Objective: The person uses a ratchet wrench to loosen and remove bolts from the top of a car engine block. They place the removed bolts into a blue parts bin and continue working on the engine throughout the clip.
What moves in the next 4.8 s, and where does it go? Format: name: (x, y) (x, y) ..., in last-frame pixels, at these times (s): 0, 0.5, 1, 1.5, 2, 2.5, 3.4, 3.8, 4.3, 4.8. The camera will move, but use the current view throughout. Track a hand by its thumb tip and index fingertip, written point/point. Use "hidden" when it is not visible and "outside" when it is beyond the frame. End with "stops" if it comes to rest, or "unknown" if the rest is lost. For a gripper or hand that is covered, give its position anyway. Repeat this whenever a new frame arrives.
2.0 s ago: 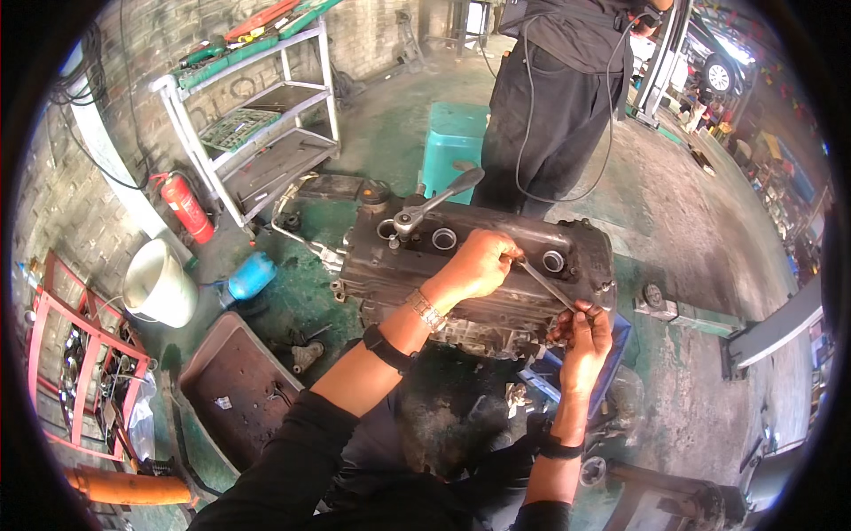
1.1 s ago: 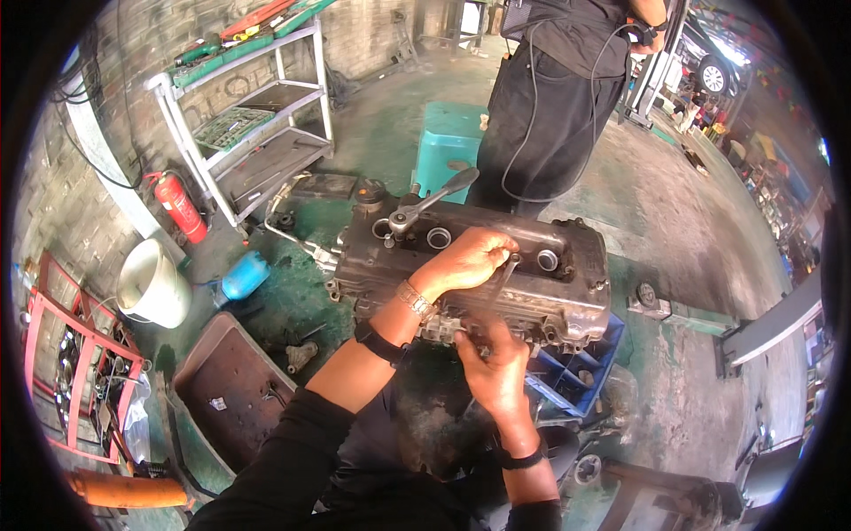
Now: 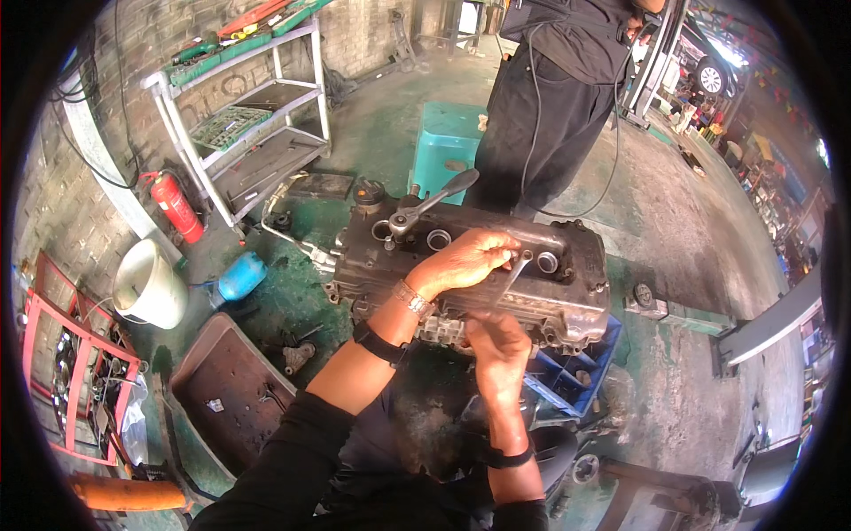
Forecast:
metal combination wrench: (512, 280) (537, 291) (540, 287) (545, 282) (546, 280) (540, 288) (523, 290) (505, 287) (488, 279) (501, 273)
right hand: (470, 322)/(472, 314) (553, 336)/(542, 335) (570, 315)/(564, 308) (578, 302)/(572, 292) (581, 300)/(579, 290) (572, 312)/(572, 306) (518, 339)/(522, 323) (468, 344)/(481, 306) (441, 316)/(446, 291) (463, 308)/(467, 294)

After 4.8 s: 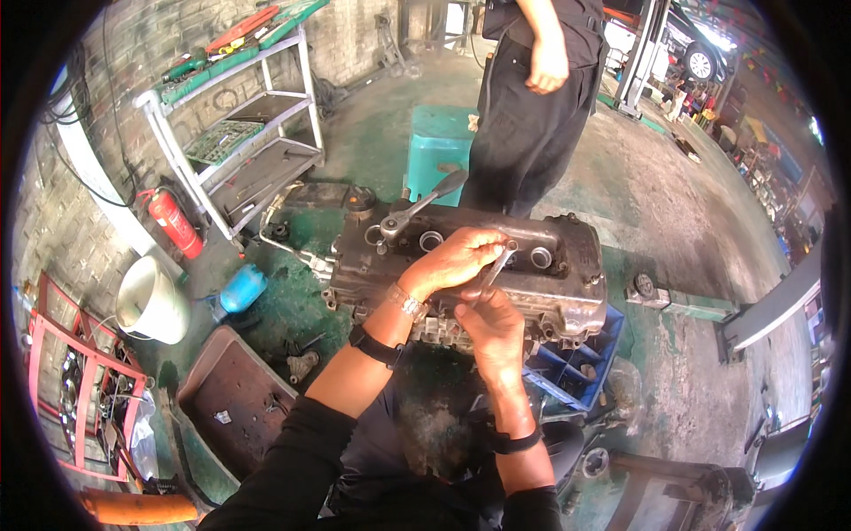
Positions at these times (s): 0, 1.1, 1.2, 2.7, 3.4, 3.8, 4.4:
metal combination wrench: (495, 271) (527, 283) (527, 283) (512, 287) (488, 277) (515, 287) (532, 283)
right hand: (458, 308)/(462, 294) (551, 309)/(538, 294) (552, 307)/(540, 293) (498, 338)/(504, 321) (453, 322)/(451, 305) (530, 335)/(514, 325) (566, 317)/(551, 312)

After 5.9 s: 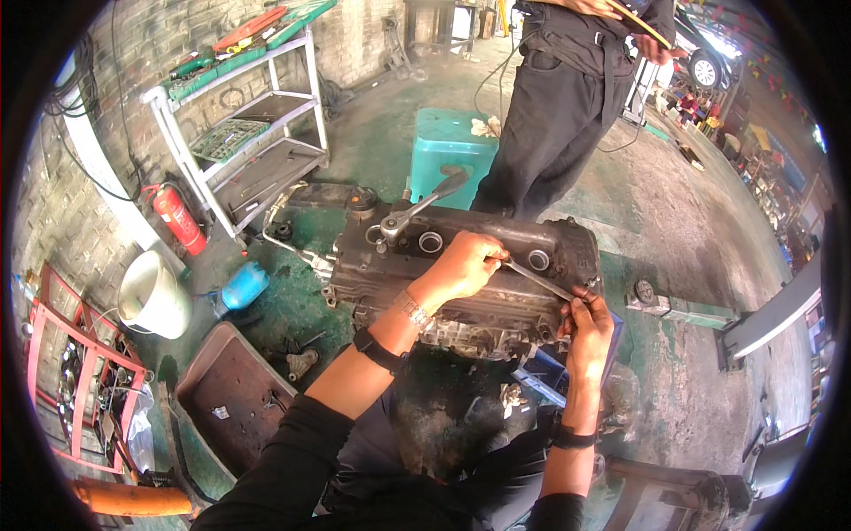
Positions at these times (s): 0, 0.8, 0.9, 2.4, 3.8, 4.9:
metal combination wrench: (540, 280) (525, 287) (525, 288) (514, 289) (484, 277) (531, 282)
right hand: (576, 300)/(574, 290) (540, 327)/(543, 314) (540, 327)/(543, 314) (501, 336)/(511, 317) (446, 310)/(447, 296) (557, 316)/(555, 309)

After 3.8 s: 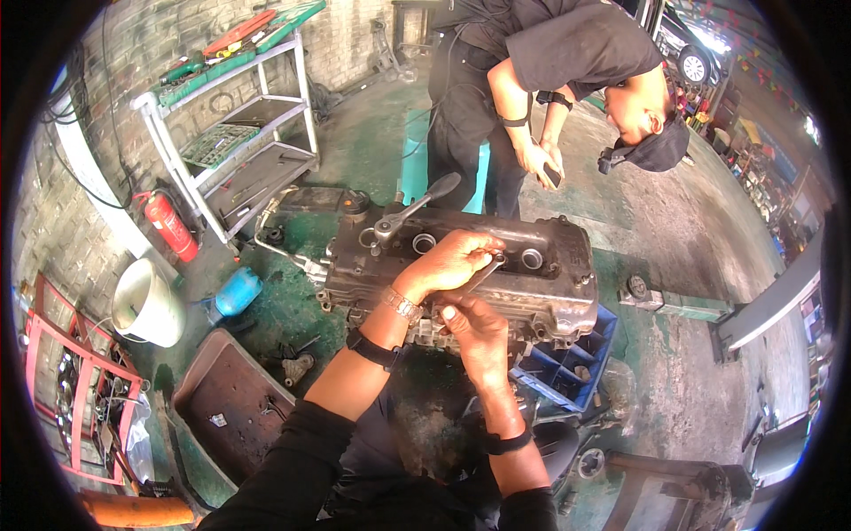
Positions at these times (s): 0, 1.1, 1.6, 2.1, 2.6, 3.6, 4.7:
metal combination wrench: (479, 277) (525, 281) (525, 284) (525, 281) (529, 280) stops
right hand: (441, 312)/(442, 297) (552, 314)/(549, 307) (552, 310)/(552, 300) (551, 306)/(551, 296) (555, 300)/(554, 290) (565, 288)/(563, 284) (568, 290)/(567, 284)

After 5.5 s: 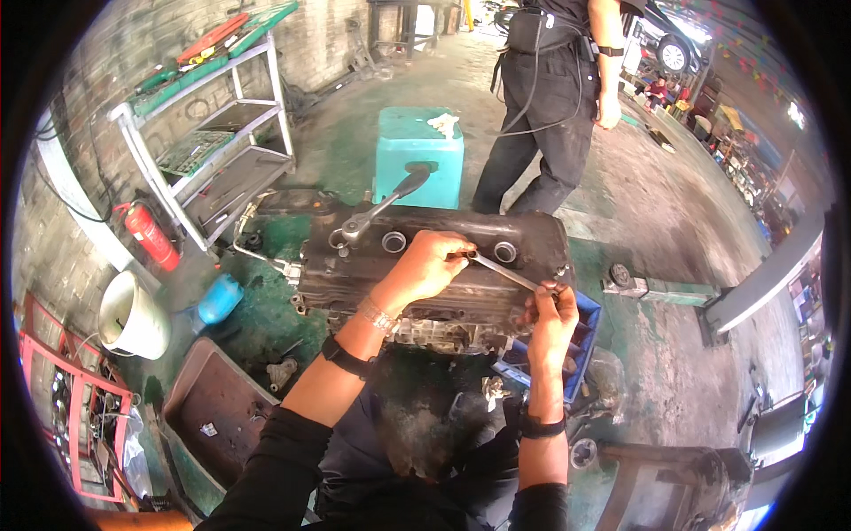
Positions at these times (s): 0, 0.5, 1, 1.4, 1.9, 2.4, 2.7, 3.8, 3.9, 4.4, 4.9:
metal combination wrench: (507, 272) (498, 269) (492, 268) (490, 271) (487, 275) (471, 282) (448, 274) (477, 272) (496, 274) stops
left hand: (464, 260)/(473, 247) (456, 262)/(462, 248) (447, 257)/(455, 245) (449, 257)/(456, 245) (450, 258)/(457, 244) (446, 254)/(456, 241) (440, 251)/(453, 241) (453, 257)/(467, 238) (457, 260)/(471, 240) (463, 257)/(476, 241) (458, 259)/(469, 247)
right hand: (540, 287)/(541, 284) (535, 282)/(536, 280) (527, 283)/(527, 281) (522, 288)/(523, 286) (511, 300)/(515, 294) (473, 321)/(486, 303) (426, 336)/(438, 305) (449, 329)/(455, 322) (487, 326)/(487, 319) (535, 299)/(529, 296) (531, 287)/(523, 285)

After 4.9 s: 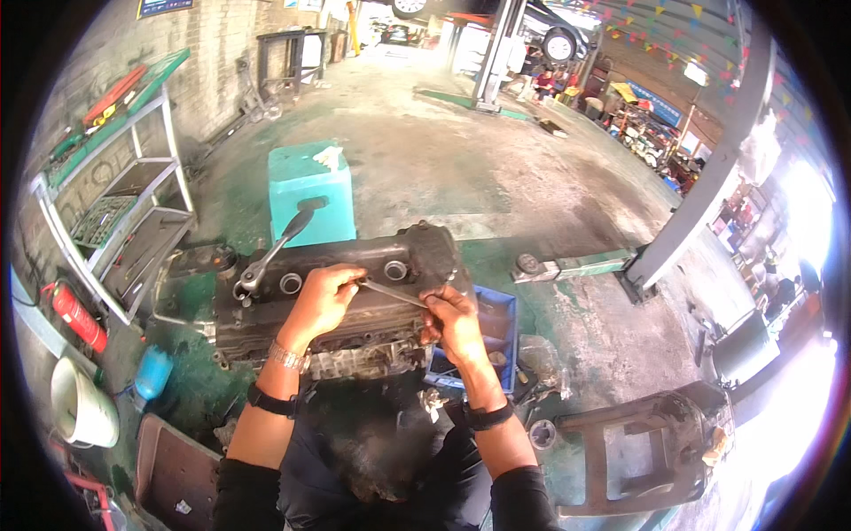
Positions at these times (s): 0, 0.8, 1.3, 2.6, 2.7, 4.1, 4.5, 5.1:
metal combination wrench: (395, 292) (392, 290) (377, 289) (343, 296) (342, 296) (390, 297) (385, 290) (379, 288)
left hand: (354, 287)/(362, 273) (355, 284)/(355, 274) (343, 277)/(343, 270) (342, 279)/(352, 269) (343, 278)/(353, 268) (356, 283)/(367, 269) (345, 285)/(351, 273) (336, 282)/(342, 270)
right hand: (429, 297)/(422, 297) (423, 292)/(415, 292) (413, 296)/(406, 298) (302, 341)/(301, 328) (302, 339)/(301, 329) (424, 313)/(416, 314) (421, 299)/(412, 296) (414, 297)/(407, 296)

